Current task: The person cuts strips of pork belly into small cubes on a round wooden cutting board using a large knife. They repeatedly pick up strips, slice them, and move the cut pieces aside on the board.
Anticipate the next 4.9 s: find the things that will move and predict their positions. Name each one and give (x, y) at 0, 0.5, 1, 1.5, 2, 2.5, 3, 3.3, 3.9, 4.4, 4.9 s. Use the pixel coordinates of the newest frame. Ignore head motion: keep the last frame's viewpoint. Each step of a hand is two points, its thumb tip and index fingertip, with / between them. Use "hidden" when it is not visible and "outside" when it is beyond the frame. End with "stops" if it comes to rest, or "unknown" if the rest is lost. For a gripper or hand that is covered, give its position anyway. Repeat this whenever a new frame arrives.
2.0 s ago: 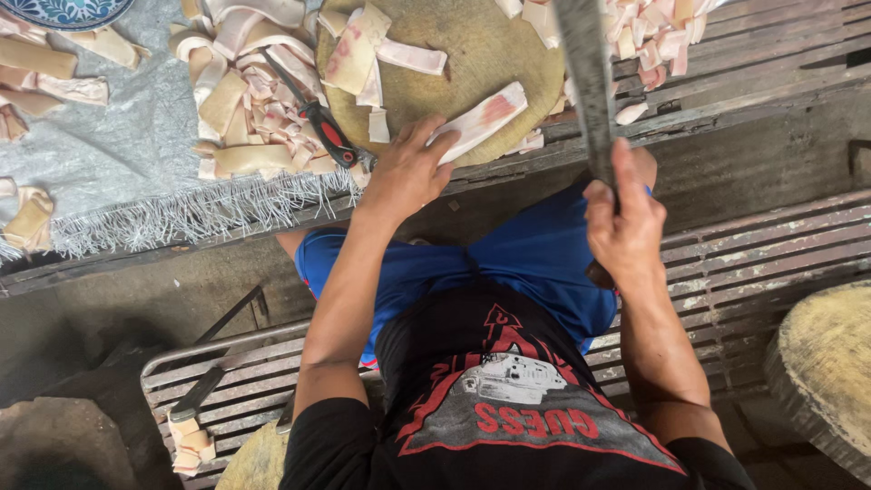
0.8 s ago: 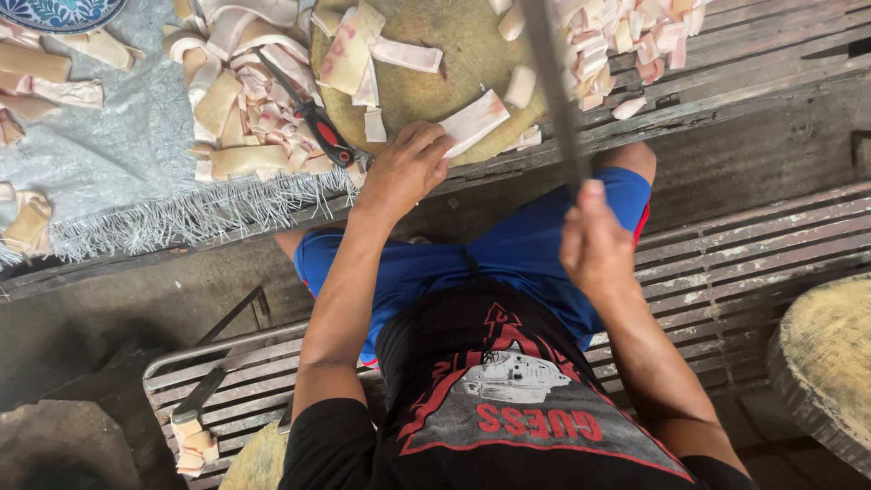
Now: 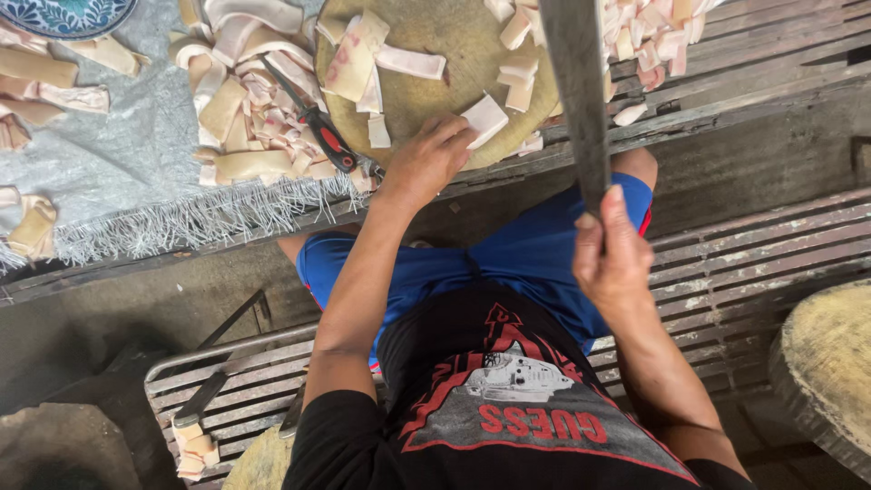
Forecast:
large knife: (582, 102) (543, 97) (497, 119) (506, 113) (506, 88) (527, 92) (488, 114) (534, 99) (473, 133) (492, 120) (527, 78)
short pink pork strip: (411, 63) (411, 63) (411, 63) (411, 63) (419, 79) (473, 120) (464, 129) (470, 125) (462, 135) hidden hidden
small pork piece: (378, 131) (378, 131) (378, 131) (378, 131) (378, 131) (378, 131) (378, 131) (378, 131) (378, 131) (417, 81) (453, 34)
left hand: (466, 156)/(471, 134) (470, 153)/(474, 134) (468, 156)/(457, 136) (396, 107)/(389, 58) (418, 79)/(416, 68) (477, 128)/(465, 101) (439, 154)/(444, 115) (447, 148)/(446, 111) (440, 158)/(423, 118) (371, 122)/(352, 96) (443, 54)/(419, 10)
right hand: (590, 221)/(615, 185) (565, 225)/(584, 190) (552, 236)/(554, 195) (570, 240)/(574, 199) (557, 195)/(560, 152) (564, 196)/(570, 154) (549, 230)/(550, 186) (560, 219)/(578, 186) (541, 235)/(538, 197) (561, 222)/(561, 181) (574, 185)/(579, 146)

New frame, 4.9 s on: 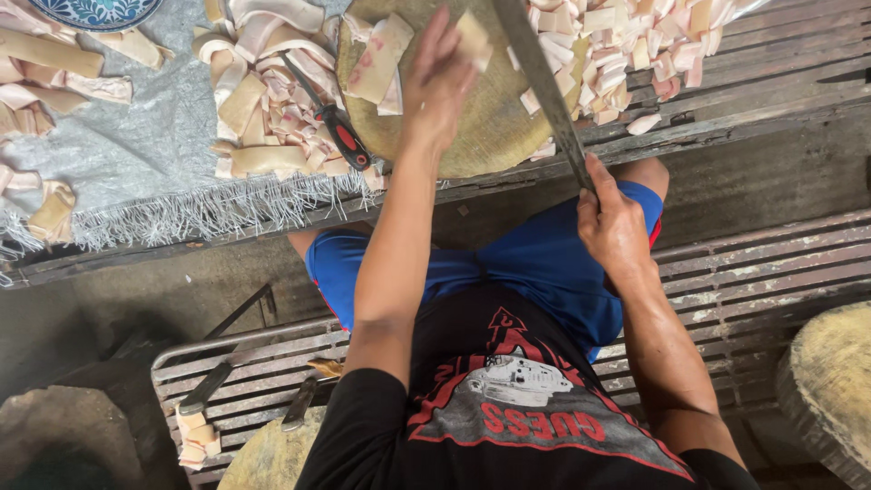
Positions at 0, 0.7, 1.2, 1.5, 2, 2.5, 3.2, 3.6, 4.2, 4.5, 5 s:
large knife: (543, 84) (506, 76) (590, 39) (527, 85) (553, 91) (619, 70) (521, 103) (574, 96) (500, 102) (601, 106) (567, 106)
wide pork strip with stamped skin: (378, 59) (350, 32) (494, 100) (494, 106) (483, 110) (452, 123) (482, 122) (489, 121) (486, 128) (484, 130) (481, 138)
left hand: (462, 59)/(440, 16) (381, 51)/(360, 29) (496, 97)/(500, 72) (478, 114)/(465, 94) (452, 128)/(451, 101) (536, 63)/(521, 14) (463, 129)/(456, 110) (465, 126)/(461, 113) (467, 127)/(465, 117) (467, 126)/(465, 120) (466, 125)/(458, 121)
right hand: (586, 192)/(592, 154) (583, 169)/(574, 144) (610, 122)/(621, 79) (565, 190)/(573, 146) (585, 197)/(594, 154) (627, 180)/(645, 136) (574, 223)/(578, 175) (582, 218)/(584, 184) (557, 229)/(559, 182) (607, 228)/(633, 194) (588, 233)/(606, 203)

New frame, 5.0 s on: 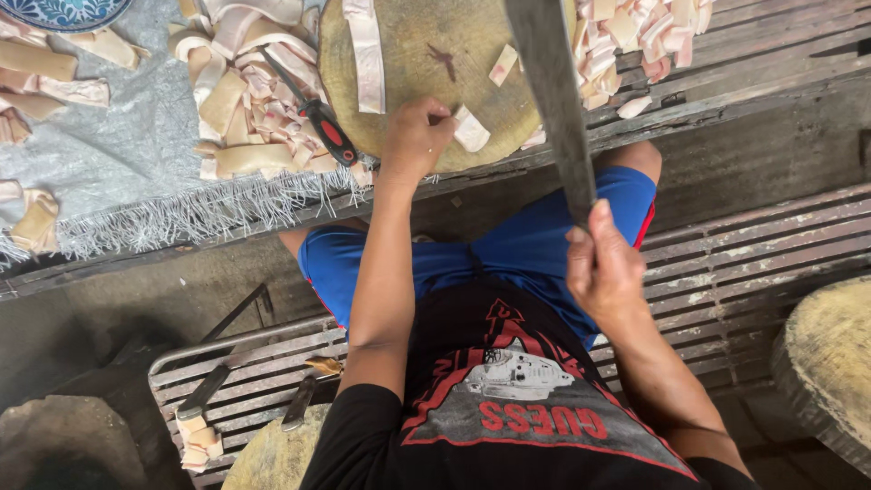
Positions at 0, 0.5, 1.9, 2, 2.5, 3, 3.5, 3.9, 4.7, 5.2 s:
large knife: (555, 95) (487, 114) (525, 93) (568, 91) (544, 90) (552, 97) (514, 97) (485, 130) outside outside
long pale pork strip: (367, 52) (368, 44) (471, 119) (475, 118) (467, 121) (462, 125) (463, 126) (462, 129) hidden hidden
left hand: (453, 117)/(445, 113) (399, 104)/(362, 65) (432, 151)/(429, 129) (434, 147)/(430, 126) (443, 147)/(437, 127) (448, 139)/(443, 122) (456, 139)/(446, 120) (452, 143)/(443, 129) (300, 99)/(269, 56) (262, 86)/(196, 53)
right hand: (581, 226)/(598, 195) (560, 237)/(562, 193) (577, 212)/(583, 169) (597, 213)/(612, 174) (584, 213)/(597, 177) (581, 222)/(599, 189) (558, 224)/(570, 189) (568, 243)/(565, 209) (456, 80)/(448, 42) (253, 45)/(204, 8)

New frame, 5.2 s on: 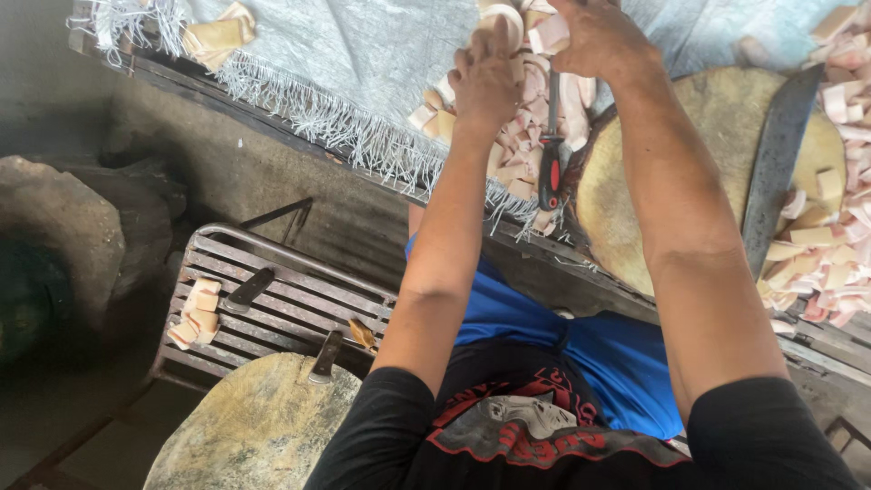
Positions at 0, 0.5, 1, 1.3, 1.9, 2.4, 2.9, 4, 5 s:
large knife: (776, 163) (776, 163) (776, 163) (776, 163) (776, 163) (776, 163) (776, 163) (838, 324) (866, 377)
bunch of pork strips: (524, 34) (555, 50) (468, 71) (482, 57) (679, 112) (671, 143) stops
honing steel with red and black handle: (551, 140) (551, 140) (551, 140) (551, 140) (551, 140) (551, 140) (566, 122) (592, 126) (592, 126)
left hand: (519, 87)/(497, 18) (448, 51)/(435, 29) (471, 107)/(454, 87) (489, 102)/(467, 49) (665, 167)/(673, 97) (515, 115)/(524, 97) (585, 149)/(575, 94) (716, 306)/(736, 280) (708, 298)/(728, 274)
right hand: (557, 61)/outside (586, 21)/outside (456, 63)/(459, 37) (483, 67)/(478, 27) (700, 127)/(729, 106) (575, 88)/(577, 52) (643, 88)/(662, 53) (781, 386)/(784, 379) (767, 442)/(824, 440)

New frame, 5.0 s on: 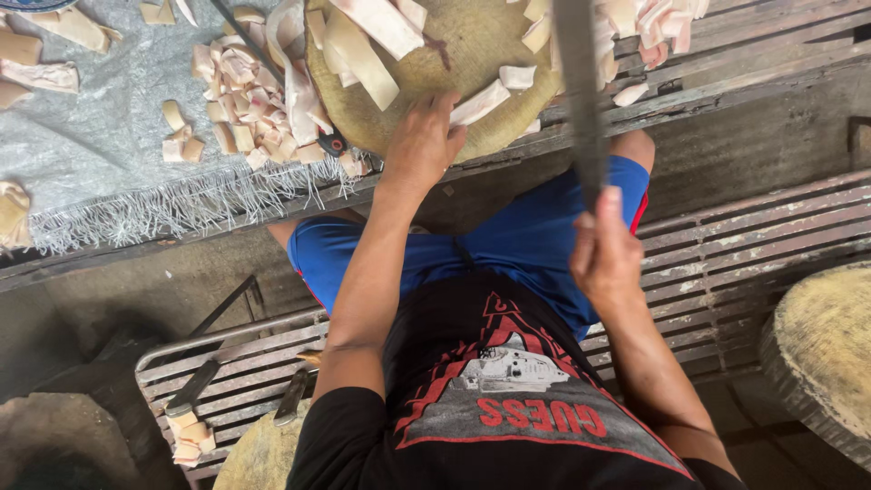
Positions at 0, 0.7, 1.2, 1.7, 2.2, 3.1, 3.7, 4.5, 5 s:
large knife: (581, 93) (596, 90) (613, 85) (560, 82) (580, 82) (491, 145) (618, 26) (575, 73) (554, 82)
narrow white pork strip: (479, 103) (506, 79) (506, 81) (508, 72) (498, 76) (479, 103) hidden hidden hidden
long curled pork strip: (367, 68) (367, 68) (367, 68) (367, 68) (367, 68) (358, 58) (412, 25) (492, 49) (479, 88)
left hand: (461, 128)/(454, 95) (513, 108)/(496, 41) (504, 101)/(491, 74) (481, 115)/(497, 80) (477, 123)/(491, 108) (390, 79)/(345, 52) (443, 78)/(424, 13) (500, 77)/(501, 12) (442, 108)/(423, 64)
right hand: (584, 216)/(603, 178) (596, 218)/(631, 176) (605, 190)/(612, 180) (586, 197)/(606, 156) (600, 201)/(623, 164) (585, 233)/(571, 195) (631, 105)/(647, 55) (598, 175)/(611, 126) (592, 198)/(605, 153)

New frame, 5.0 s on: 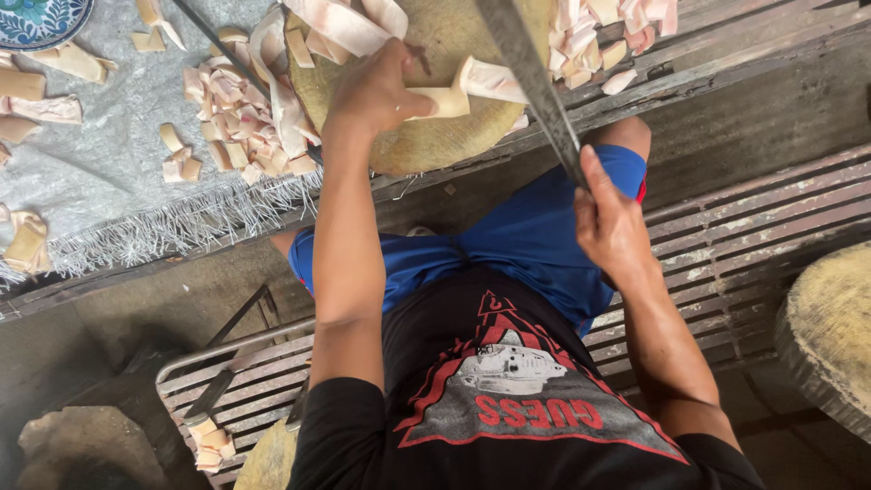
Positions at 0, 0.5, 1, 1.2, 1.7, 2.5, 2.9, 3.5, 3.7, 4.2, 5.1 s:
large knife: (531, 79) (497, 104) (561, 73) (573, 70) (428, 109) (496, 75) (568, 85) (535, 89) (539, 85) (525, 85) (509, 86)
long curled pork strip: (465, 88) (456, 92) (480, 61) (466, 66) (432, 133) (476, 109) (458, 107) (462, 91) (463, 109) (454, 118) (451, 116)
left hand: (426, 112)/(404, 70) (459, 123)/(427, 79) (473, 24)/(473, 23) (458, 48)/(460, 36) (430, 142)/(394, 116) (467, 115)/(463, 90) (423, 157)/(416, 118) (461, 140)/(441, 91) (440, 135)/(444, 102) (433, 146)/(428, 113) (449, 133)/(433, 97)
right hand: (581, 194)/(589, 147) (572, 214)/(569, 173) (590, 183)/(602, 136) (593, 182)/(610, 132) (519, 222)/(511, 176) (559, 184)/(559, 139) (577, 201)/(597, 170) (579, 209)/(590, 170) (583, 206)/(597, 171) (576, 213)/(584, 177) (569, 215)/(574, 171)

